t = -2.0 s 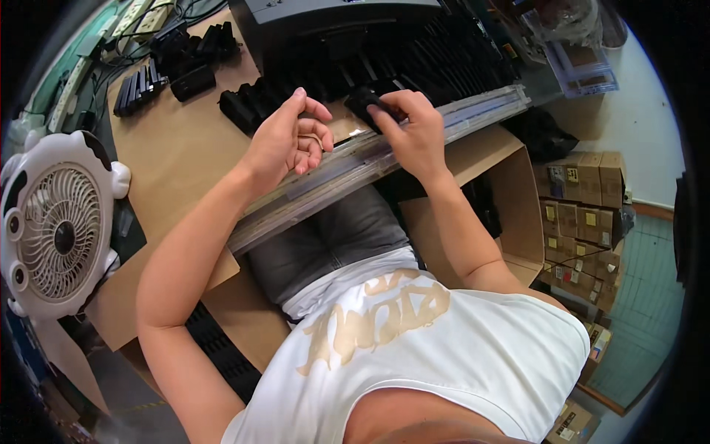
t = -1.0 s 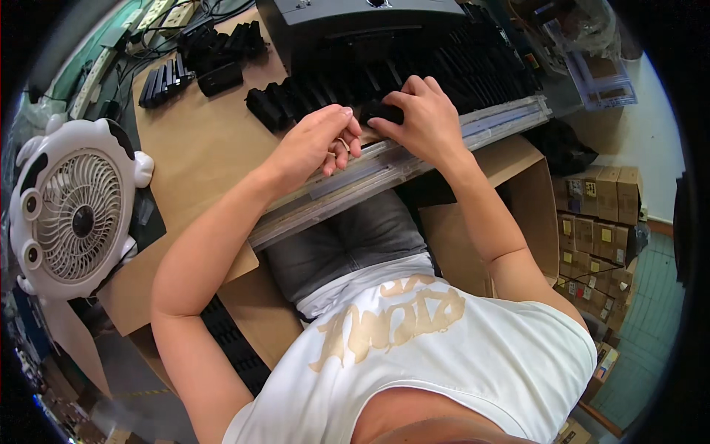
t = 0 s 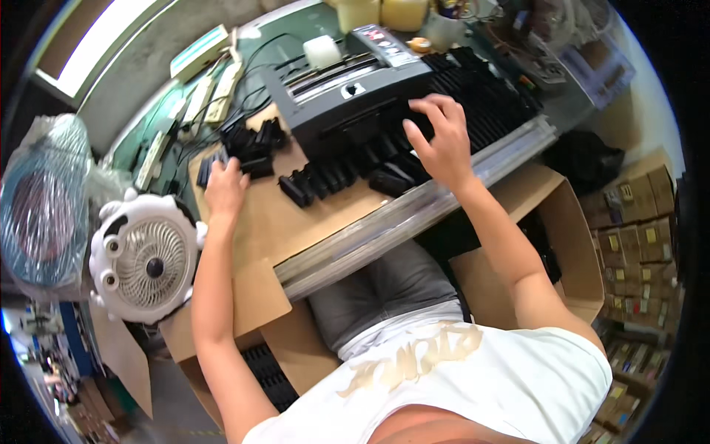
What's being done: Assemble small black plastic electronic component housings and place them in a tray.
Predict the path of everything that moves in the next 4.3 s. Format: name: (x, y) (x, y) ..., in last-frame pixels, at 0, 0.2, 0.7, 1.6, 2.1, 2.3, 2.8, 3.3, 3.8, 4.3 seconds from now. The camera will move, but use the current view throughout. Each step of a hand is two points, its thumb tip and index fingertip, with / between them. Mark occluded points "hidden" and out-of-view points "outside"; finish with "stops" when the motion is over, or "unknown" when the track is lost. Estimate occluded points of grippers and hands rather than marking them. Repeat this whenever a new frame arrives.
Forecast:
black plastic charger housing: (256, 168) (253, 170) (248, 194) (330, 185) (337, 195) (335, 194) (339, 195) (338, 194) (335, 194) (341, 197)
clear protective film piece: hidden hidden hidden (341, 172) (346, 185) (344, 186) (344, 189) (343, 184) (341, 182) hidden
left hand: (247, 176)/(236, 167) (240, 175)/(234, 168) (240, 200)/(243, 181) (319, 175)/(321, 172) (330, 181)/(348, 189) (327, 180)/(349, 188) (335, 185)/(346, 192) (335, 190)/(348, 189) (332, 187)/(343, 189) (337, 191)/(350, 193)
right hand: (410, 125)/(417, 107) (410, 80)/(418, 64) (405, 89)/(409, 92) (356, 172)/(357, 172) (359, 179)/(362, 183) (359, 182)/(361, 187) (354, 184)/(359, 187) (347, 189)/(358, 185) (341, 192)/(354, 183) (348, 184)/(348, 174)

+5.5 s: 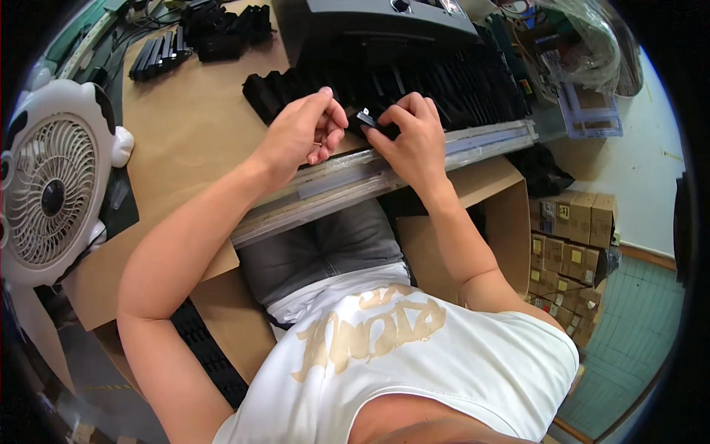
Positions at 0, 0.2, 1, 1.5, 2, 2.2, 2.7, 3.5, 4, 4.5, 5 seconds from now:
black plastic charger housing: (373, 123) (388, 125) (374, 128) (374, 128) (374, 128) (374, 128) hidden hidden hidden hidden hidden
black plastic charger housing: (220, 48) (220, 48) (228, 44) (202, 57) (322, 97) (328, 91) (329, 114) (335, 126) (332, 126) (336, 129) (339, 137)
clear protective film piece: hidden hidden hidden hidden hidden (392, 70) (356, 102) (339, 119) (337, 110) (343, 114) (343, 128)
left hand: (328, 88)/(341, 123) (344, 99)/(349, 127) (212, 58)/(207, 36) (196, 74)/(190, 61) (316, 122)/(327, 89) (334, 105)/(345, 81) (332, 104)/(334, 105) (335, 109)/(348, 117) (330, 123)/(343, 117) (332, 117)/(352, 109) (339, 93)/(357, 123)
right hand: (376, 129)/(388, 123) (380, 127)/(395, 118) (457, 58)/(463, 53) (459, 16)/(460, 13) (406, 42)/(400, 52) (412, 71)/(407, 76) (376, 102)/(374, 108) (354, 112)/(354, 117) (341, 117)/(354, 116) (333, 123)/(340, 97) (348, 116)/(346, 97)

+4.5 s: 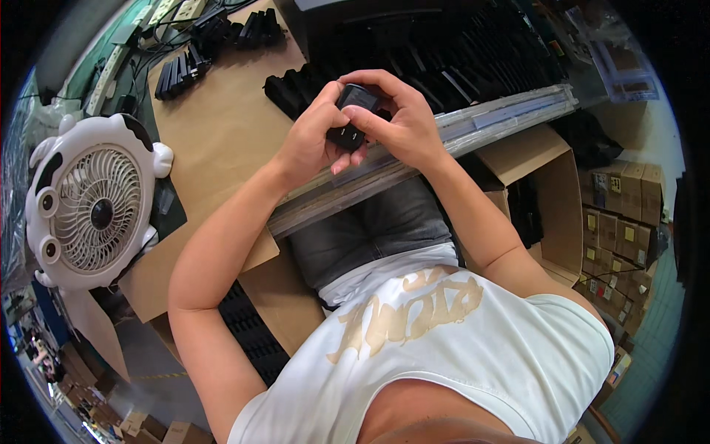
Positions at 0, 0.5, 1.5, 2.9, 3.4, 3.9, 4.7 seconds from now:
black plastic charger housing: (352, 117) (356, 125) (373, 121) (390, 113) (400, 116) (400, 116) hidden
black plastic charger housing: hidden hidden hidden hidden (258, 45) (328, 108) (370, 115)
left hand: (346, 106)/(367, 94) (347, 82)/(374, 107) (344, 89)/(346, 96) (272, 32)/(257, 28) (230, 32)/(229, 36) (303, 156)/(317, 93) (371, 127)/(382, 107)
right hand: (349, 112)/(351, 85) (363, 102)/(358, 84) (380, 121)/(379, 109) (385, 109)/(392, 102) (411, 90)/(416, 80) outside (421, 18)/(419, 25)

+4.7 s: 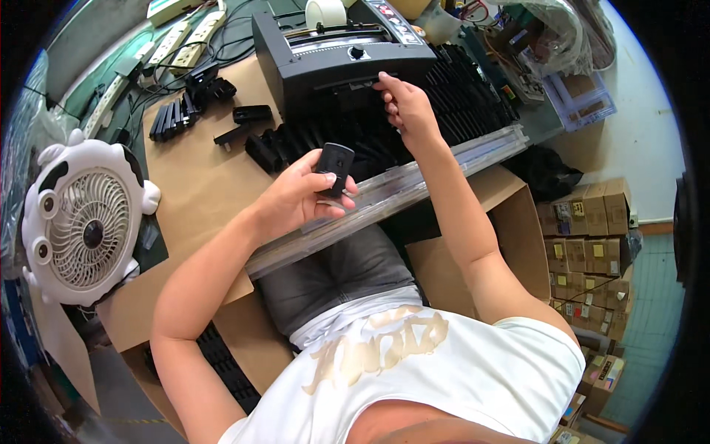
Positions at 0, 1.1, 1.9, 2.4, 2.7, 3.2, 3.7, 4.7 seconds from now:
black plastic charger housing: (333, 170) (319, 160) (320, 160) (323, 165) (327, 172) stops
clear protective film piece: hidden hidden (359, 91) (351, 134) (331, 167) (330, 168) (330, 170) hidden
left hand: (333, 180)/(343, 163) (325, 161)/(327, 155) (327, 163)/(329, 156) (321, 147)/(336, 159) (318, 142)/(346, 167) (322, 164)/(337, 170) (323, 168)/(339, 168) (318, 159)/(333, 169)
right hand: (380, 82)/(377, 88) (371, 83)/(378, 82) (358, 82)/(365, 80) (366, 136)/(374, 129) (343, 159)/(347, 133) (339, 163)/(338, 136) (338, 164)/(336, 142) (322, 163)/(328, 149)

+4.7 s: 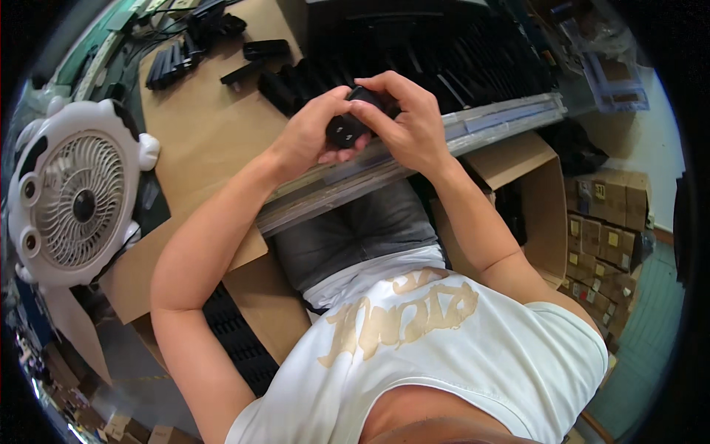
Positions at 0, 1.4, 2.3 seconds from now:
black plastic charger housing: (353, 118) (438, 85) (367, 113)
left hand: (349, 100)/(366, 112) (354, 120)/(352, 105) (331, 120)/(329, 108)
right hand: (354, 105)/(361, 89) (458, 97)/(451, 77) (389, 114)/(389, 102)

